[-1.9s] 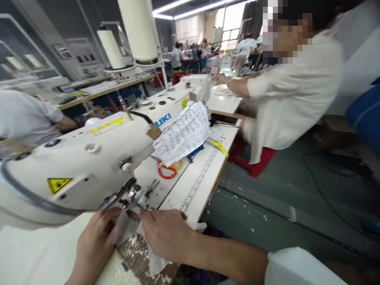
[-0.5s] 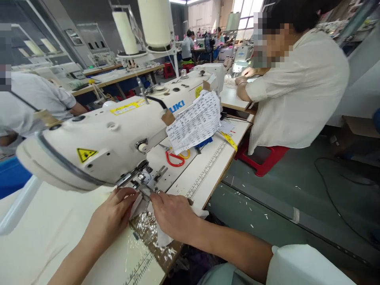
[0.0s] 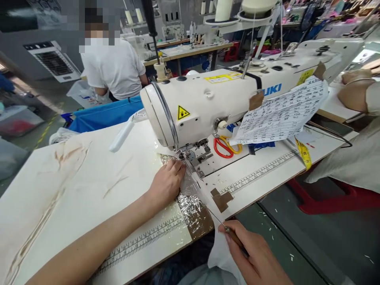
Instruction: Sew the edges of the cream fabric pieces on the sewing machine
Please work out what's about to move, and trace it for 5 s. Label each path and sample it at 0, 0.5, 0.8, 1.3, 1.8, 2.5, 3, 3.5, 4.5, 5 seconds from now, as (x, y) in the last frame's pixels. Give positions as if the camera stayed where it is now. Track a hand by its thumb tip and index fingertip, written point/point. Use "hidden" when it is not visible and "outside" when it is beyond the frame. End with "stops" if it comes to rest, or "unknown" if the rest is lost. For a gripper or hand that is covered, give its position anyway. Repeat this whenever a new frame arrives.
cream fabric piece: (209, 212) (211, 215) (210, 218) (207, 217) (204, 214) (196, 205) (191, 198) (190, 200) (186, 194) (181, 186)
wooden-handled awl: (227, 230) (230, 235) (230, 220) (228, 222) (220, 207) (206, 190) (202, 185) (195, 183) (203, 194) (193, 175)
left hand: (174, 174)/(184, 167) (179, 181)/(186, 169) (177, 177)/(185, 166) (180, 175)/(185, 166) (177, 174)/(185, 165) (175, 174)/(183, 165) (178, 174)/(184, 167) (179, 173)/(182, 170) (178, 163)/(179, 165) (179, 161)/(177, 166)
right hand: (228, 237)/(218, 232) (229, 243)/(218, 233) (223, 225)/(216, 225) (221, 229)/(214, 224) (217, 211)/(210, 208) (205, 193)/(198, 192) (202, 188)/(195, 188) (196, 189)/(185, 185) (207, 200)/(197, 200) (198, 182)/(194, 176)

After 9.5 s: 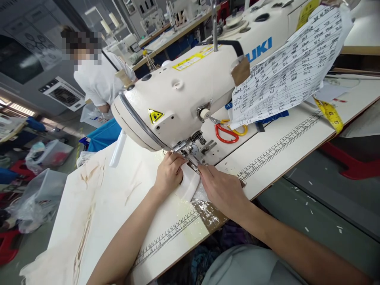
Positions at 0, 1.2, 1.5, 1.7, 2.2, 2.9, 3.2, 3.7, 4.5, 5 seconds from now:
cream fabric piece: (190, 182) (205, 195) (207, 196) (207, 194) (204, 189) (193, 183) (196, 184) (194, 174) (173, 164) (168, 160)
wooden-handled awl: (197, 167) (221, 198) (219, 193) (217, 191) (211, 191) (202, 181) (204, 185) (227, 187) (229, 186) (218, 189)
left hand: (178, 164)/(187, 162) (191, 179)/(192, 163) (192, 179)/(193, 162) (193, 181)/(192, 163) (195, 185)/(195, 168) (178, 171)/(185, 160) (195, 180)/(194, 167) (196, 182)/(194, 167) (197, 186)/(196, 169) (193, 179)/(191, 164)
right hand: (204, 174)/(199, 166) (230, 202)/(221, 197) (229, 195)/(220, 192) (227, 193)/(217, 190) (221, 193)/(211, 190) (211, 186)/(201, 182) (214, 190)/(204, 187) (228, 190)/(225, 195) (226, 190)/(223, 190) (217, 193)/(209, 185)

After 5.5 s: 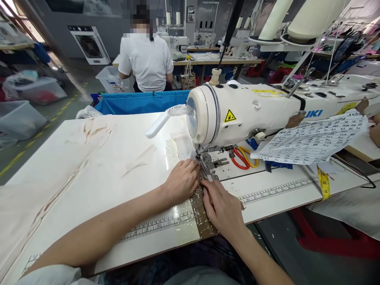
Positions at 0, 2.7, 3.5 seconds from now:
cream fabric piece: (185, 150) (106, 234) (150, 219)
right hand: (206, 189)/(201, 182) (157, 171)/(150, 172) outside

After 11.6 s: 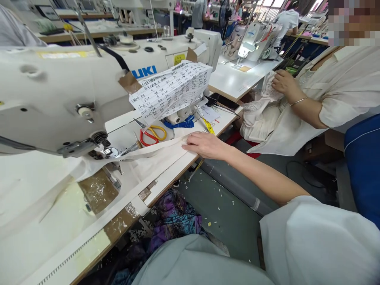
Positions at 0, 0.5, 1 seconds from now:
cream fabric piece: (137, 170) (119, 183) outside

